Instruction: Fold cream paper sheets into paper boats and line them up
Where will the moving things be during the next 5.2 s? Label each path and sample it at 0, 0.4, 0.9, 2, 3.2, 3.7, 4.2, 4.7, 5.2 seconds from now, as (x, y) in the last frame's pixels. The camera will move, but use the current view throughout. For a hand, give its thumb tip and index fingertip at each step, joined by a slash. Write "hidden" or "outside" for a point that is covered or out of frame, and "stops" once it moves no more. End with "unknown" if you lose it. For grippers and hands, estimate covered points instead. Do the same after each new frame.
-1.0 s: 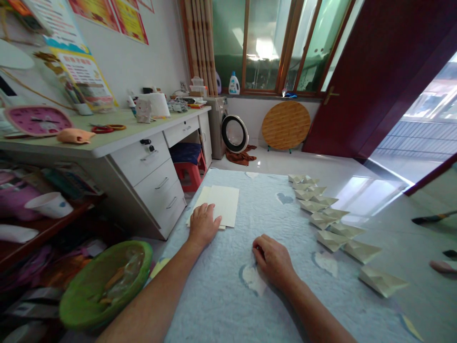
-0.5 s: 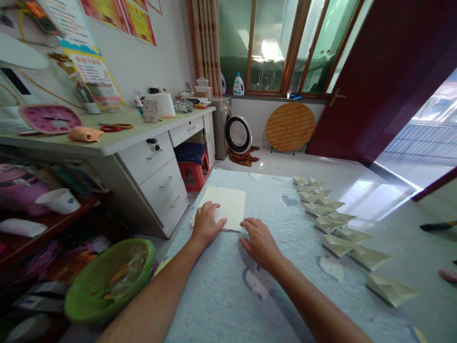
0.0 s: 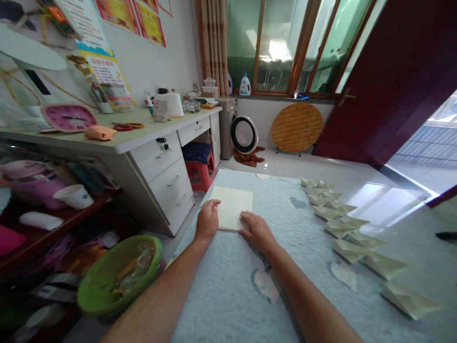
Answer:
cream paper sheet: (234, 208) (234, 208) (243, 206) (267, 197) hidden (278, 237) (281, 251) (281, 260) (278, 259)
left hand: (215, 207)/(221, 203) (213, 204)/(219, 201) (233, 217)/(237, 216) (247, 232)/(252, 222) (252, 238)/(254, 220) (258, 245)/(268, 246) (267, 264)/(270, 272) (261, 265)/(264, 253) (260, 261)/(263, 254)
right hand: (241, 231)/(238, 216) (240, 228)/(238, 233) (253, 220)/(252, 225) (274, 215)/(271, 218) unknown

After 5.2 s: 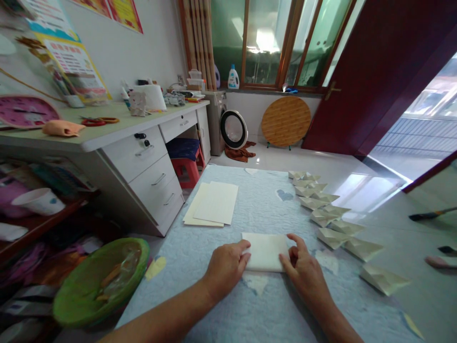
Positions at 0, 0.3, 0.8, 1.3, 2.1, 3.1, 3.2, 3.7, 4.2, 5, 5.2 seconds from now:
left hand: (247, 255)/(251, 248) (247, 254)/(252, 249) (245, 252)/(250, 248) (244, 253)/(249, 247) (242, 254)/(247, 247) (252, 260)/(258, 251) (252, 260)/(257, 249) (246, 263)/(253, 243) (243, 266)/(259, 251) (243, 267)/(259, 261) (255, 276)/(260, 261)
right hand: (284, 254)/(285, 238) (283, 253)/(285, 239) (283, 251)/(285, 240) (283, 251)/(285, 244) (283, 252)/(284, 245) (278, 258)/(269, 259) (276, 259)/(268, 261) (256, 260)/(264, 254) (258, 262)/(264, 241) (299, 264)/(300, 235) (290, 277)/(276, 249)

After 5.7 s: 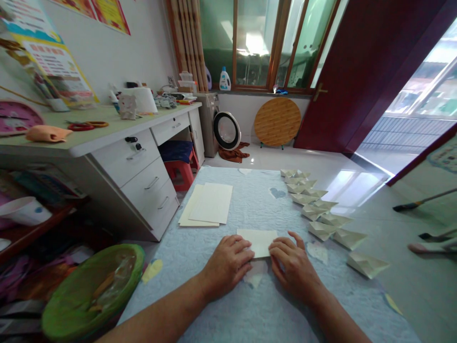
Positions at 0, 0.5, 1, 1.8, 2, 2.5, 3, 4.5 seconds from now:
cream paper sheet: (259, 243) (261, 254) (256, 259) (254, 251) stops
left hand: (251, 265)/(255, 258) (242, 249)/(248, 251) (245, 262)/(250, 255) (243, 260)/(246, 240) (242, 259)/(244, 235) (241, 255)/(245, 252) (242, 257)/(245, 258) (242, 265)/(245, 261)
right hand: (275, 257)/(268, 262) (276, 261)/(271, 250) (274, 266)/(268, 268) (267, 254)/(267, 260) (268, 254)/(266, 248) (268, 252)/(267, 240) stops

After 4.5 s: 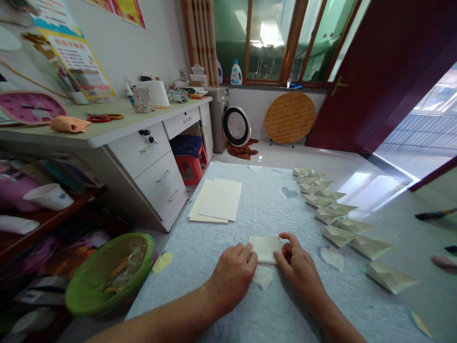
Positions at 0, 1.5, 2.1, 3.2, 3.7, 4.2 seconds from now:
cream paper sheet: (265, 250) (263, 249) (262, 249) (269, 241) (266, 248) (265, 249)
left hand: (251, 264)/(254, 260) (247, 255)/(249, 252) (246, 261)/(251, 252) (262, 249)/(259, 255) (255, 263)/(257, 264) (254, 261)/(257, 260)
right hand: (278, 251)/(278, 239) (267, 262)/(259, 263) (266, 261)/(262, 265) (280, 248)/(277, 255) (281, 262)/(274, 265) (272, 261)/(270, 263)

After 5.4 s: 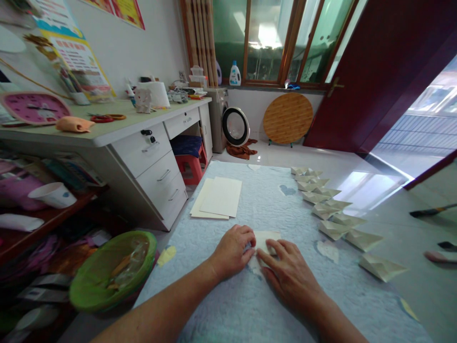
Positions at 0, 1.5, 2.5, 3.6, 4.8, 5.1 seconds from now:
cream paper sheet: (266, 243) (266, 242) (270, 239) (268, 233) (269, 238) (269, 238)
left hand: (253, 251)/(255, 250) (255, 251)/(253, 228) (257, 245)/(261, 247) (255, 243)/(266, 232) (254, 253)/(261, 251) (256, 253)/(262, 250)
right hand: (266, 265)/(257, 253) (278, 249)/(275, 225) (284, 243)/(276, 238) (274, 254)/(270, 253) (272, 263)/(267, 268) (272, 261)/(267, 265)

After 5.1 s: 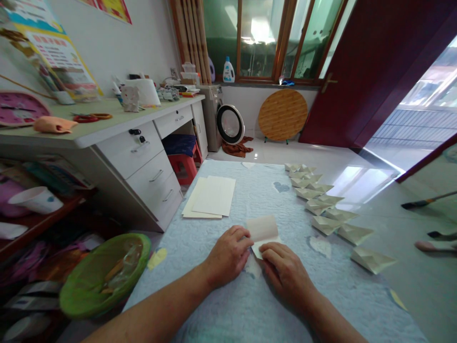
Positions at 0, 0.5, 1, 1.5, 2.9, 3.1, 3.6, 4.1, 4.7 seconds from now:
left hand: (249, 252)/(255, 248) (250, 251)/(255, 249) (250, 251)/(255, 249) (250, 256)/(260, 248) (259, 269)/(266, 256) (256, 272)/(264, 257) (254, 271)/(263, 257) (256, 268)/(264, 253) (258, 268)/(264, 252)
right hand: (264, 259)/(260, 263) (270, 245)/(272, 255) (269, 242)/(271, 252) (269, 241)/(272, 250) (272, 240)/(273, 247) (271, 240)/(272, 246) (272, 240)/(273, 247) (273, 241)/(273, 245) (267, 244)/(270, 245)

